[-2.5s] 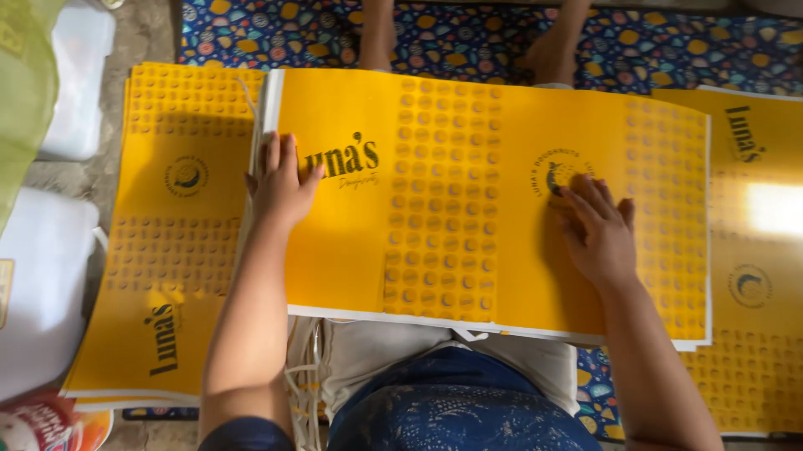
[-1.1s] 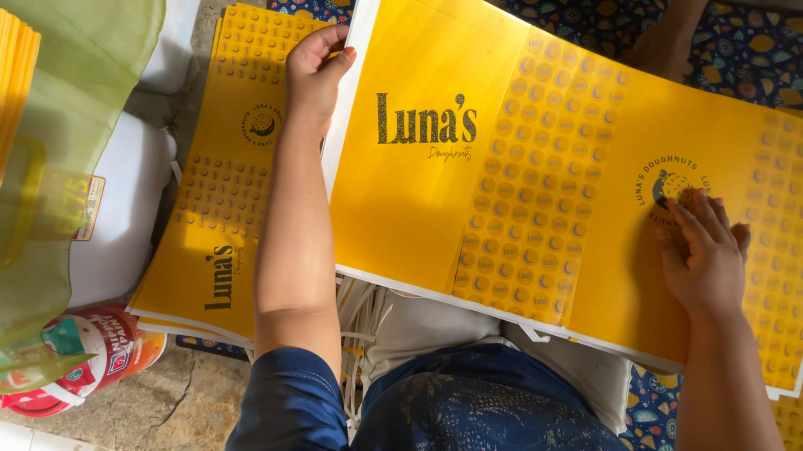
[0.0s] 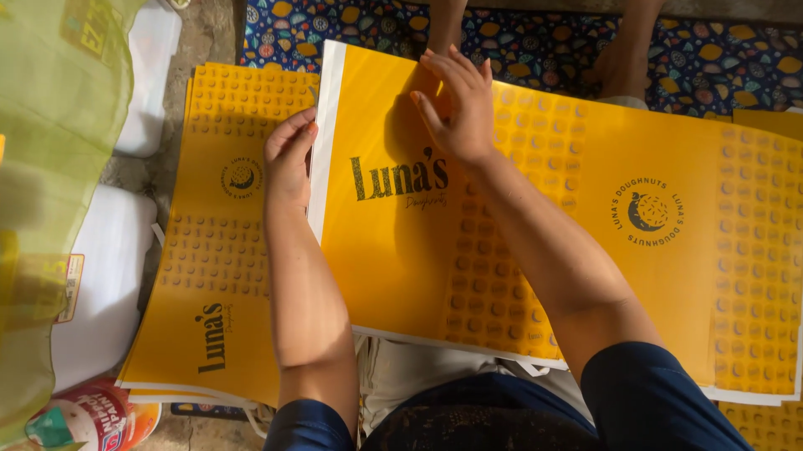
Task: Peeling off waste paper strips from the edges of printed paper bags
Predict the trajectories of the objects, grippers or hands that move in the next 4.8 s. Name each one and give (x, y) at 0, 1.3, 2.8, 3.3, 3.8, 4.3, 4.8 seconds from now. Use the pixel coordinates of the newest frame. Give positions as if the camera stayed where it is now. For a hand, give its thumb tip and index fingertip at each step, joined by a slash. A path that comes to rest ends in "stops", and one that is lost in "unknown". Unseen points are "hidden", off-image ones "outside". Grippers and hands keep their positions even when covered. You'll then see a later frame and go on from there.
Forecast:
yellow printed paper bag sheet: (558, 225) (569, 232) (551, 226) (553, 232) (563, 235) (565, 230) (589, 253)
white and yellow waste paper strip: (439, 343) (442, 343) (424, 331) (416, 332) (390, 348) (413, 329) (444, 356)
left hand: (315, 128)/(312, 113) (351, 176)/(339, 193) (327, 197)/(320, 185) (323, 274)/(309, 254) (285, 336)/(286, 294) (439, 363)/(423, 320) (460, 375)/(457, 360)
right hand: (416, 92)/(422, 60) (468, 137)/(478, 105) (357, 227)/(359, 177) (369, 253)/(366, 203) (384, 257)/(375, 217) (486, 294)/(474, 251) (514, 378)/(512, 343)

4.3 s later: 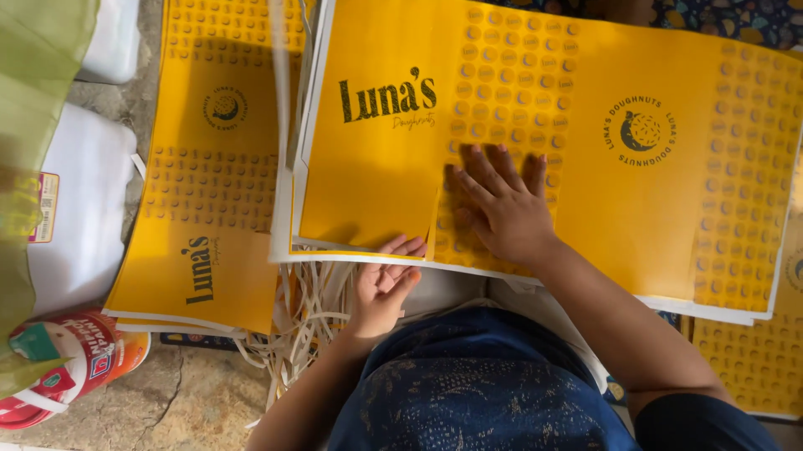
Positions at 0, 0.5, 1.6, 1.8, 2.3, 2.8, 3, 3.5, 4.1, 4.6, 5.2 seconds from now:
yellow printed paper bag sheet: (546, 144) (566, 157) (580, 142) (575, 142) (619, 157) (589, 134) (551, 123) (535, 125) (510, 128) (516, 128) (512, 139)
white and yellow waste paper strip: (395, 259) (435, 283) (521, 264) (527, 284) (635, 348) (606, 269) (544, 267) (519, 252) (556, 232) (596, 225) (598, 200)
left hand: (416, 277)/(402, 239) (434, 279)/(431, 264) (480, 275)/(498, 213) (491, 278)/(506, 216) (531, 284)/(557, 237) (509, 262)/(519, 213) (485, 261)/(489, 209) (489, 258)/(498, 208) (484, 259)/(490, 211) (501, 248)/(497, 205) (569, 253)/(588, 192)
right hand: (465, 215)/(455, 170) (486, 280)/(487, 253) (597, 288)/(614, 268) (629, 297)/(633, 278) (709, 326)/(680, 306) (725, 290)/(727, 270) (686, 284)/(719, 255) (755, 304)/(756, 277) outside outside (793, 205)/(772, 207)

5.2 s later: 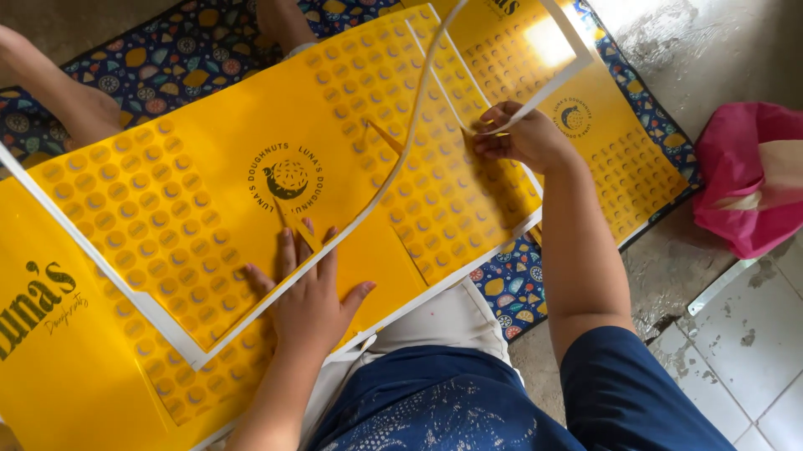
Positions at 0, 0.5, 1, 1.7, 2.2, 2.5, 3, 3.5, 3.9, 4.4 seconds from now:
yellow printed paper bag sheet: (238, 232) (240, 230) (237, 231) (240, 227) (235, 229) (240, 230) (257, 232) stops
white and yellow waste paper strip: (370, 207) (375, 207) (376, 205) (380, 204) (382, 202) (382, 206) (314, 184) (208, 408) (267, 360) (286, 358)
left hand: (365, 284)/(332, 229) (367, 281)/(332, 227) (374, 278)/(332, 225) (374, 279)/(331, 225) (374, 278)/(330, 225) (376, 278)/(331, 224) (232, 281)/(212, 238) outside (317, 408)/(332, 404) (304, 443)/(282, 407)
right hand: (490, 111)/(483, 119) (454, 119)/(458, 103) (469, 94)/(465, 89) (434, 47)/(441, 65) (413, 16)/(427, 45) (427, 0)/(432, 10) (416, 97)/(422, 99) (383, 258)/(371, 257) outside/(249, 414) (293, 376)/(296, 371)

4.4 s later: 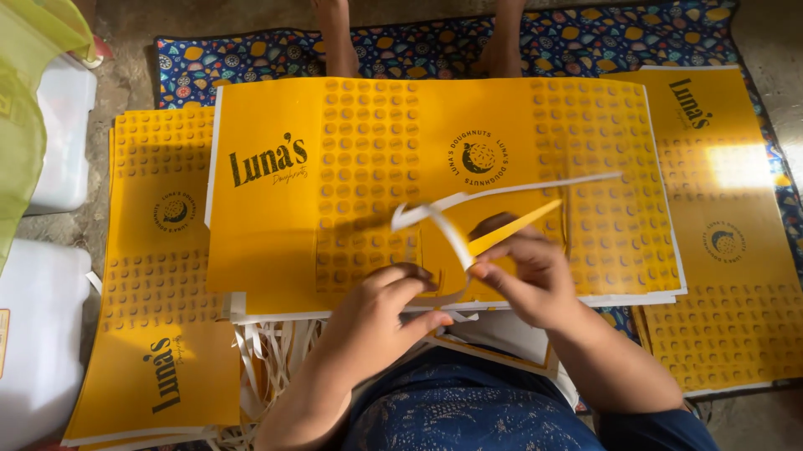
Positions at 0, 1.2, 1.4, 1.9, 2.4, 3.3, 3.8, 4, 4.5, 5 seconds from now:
white and yellow waste paper strip: (470, 257) (530, 289) (502, 292) (386, 289) (431, 305) (369, 293) (471, 319) (467, 316) (418, 278) (449, 302)
left hand: (450, 325)/(439, 295) (434, 272)/(431, 257) (375, 234)/(358, 213) (321, 201)/(285, 191) (453, 270)/(408, 214) (336, 245)/(353, 282) (505, 335)/(491, 321) (472, 336)/(462, 331) (453, 282)/(425, 240) (467, 323)/(460, 322)
right hand: (474, 269)/(473, 270) (781, 217)/(780, 243) (729, 217)/(712, 224) (475, 300)/(470, 296) (397, 351)/(393, 312) (462, 298)/(453, 290) (462, 333)/(453, 294) (476, 318)/(445, 302) (433, 322)/(428, 248) (431, 300)/(434, 277)

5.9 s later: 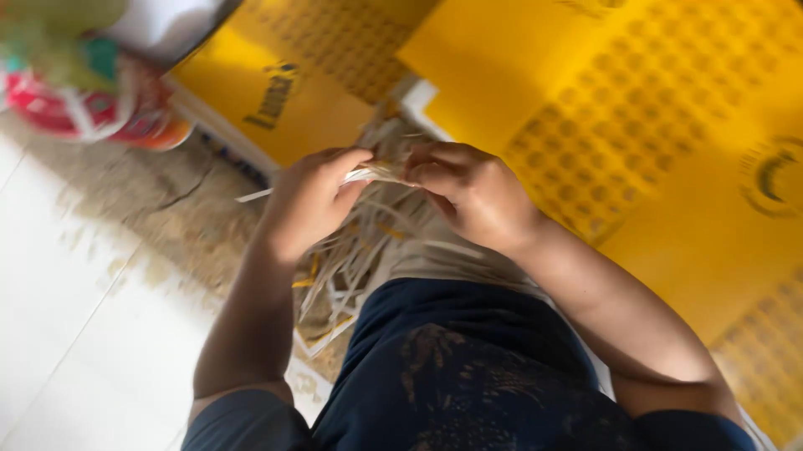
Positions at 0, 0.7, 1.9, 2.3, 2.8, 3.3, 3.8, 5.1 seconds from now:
yellow printed paper bag sheet: (678, 138) (678, 138) (678, 138) (678, 138) (678, 138) (678, 138) (678, 138) (718, 163)
white and yellow waste paper strip: (380, 172) (401, 195) (393, 187) (398, 193) (393, 182) (393, 183) hidden hidden
left hand: (364, 179)/(376, 156) (400, 214)/(386, 183) (407, 205)/(384, 194) (403, 210)/(384, 177) (397, 208)/(383, 176) (404, 209)/(393, 183) (363, 165)/(341, 128) (457, 81)/(436, 39)
right hand: (410, 175)/(408, 179) (399, 201)/(418, 196) (392, 188)/(407, 198) (398, 175)/(393, 179) (399, 202)/(396, 176) (412, 188)/(404, 176) (392, 198)/(379, 164) outside

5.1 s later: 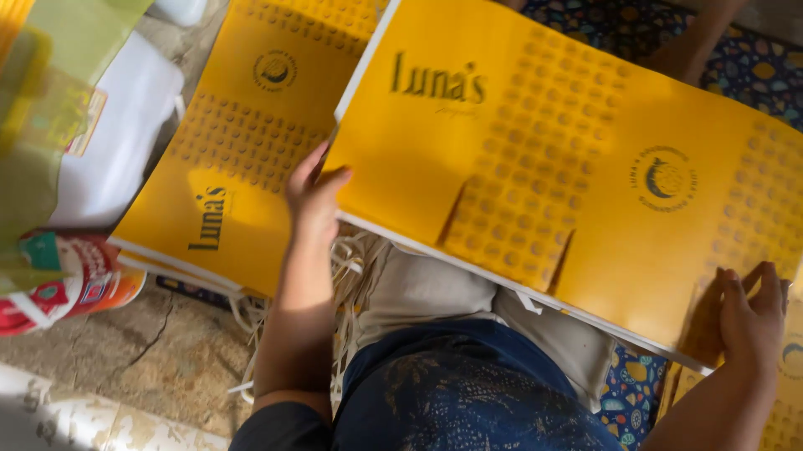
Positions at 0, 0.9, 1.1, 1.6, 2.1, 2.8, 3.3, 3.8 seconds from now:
yellow printed paper bag sheet: (583, 163) (641, 211) (644, 213) (646, 202) (646, 203) (628, 197) (566, 138) (543, 153)
left hand: (350, 173)/(324, 145) (453, 223)/(434, 175) (453, 221)/(430, 162) (447, 233)/(439, 179) (432, 233)/(436, 190) (431, 167)/(431, 124) (319, 149)/(300, 118) (296, 162)/(274, 126)
right hand: (730, 275)/(760, 264) (638, 262)/(664, 221) (561, 251)/(580, 205) (536, 249)/(548, 206) (537, 248)/(550, 206) (571, 246)/(600, 202) (743, 279)/(798, 284) (775, 309)/(764, 316)

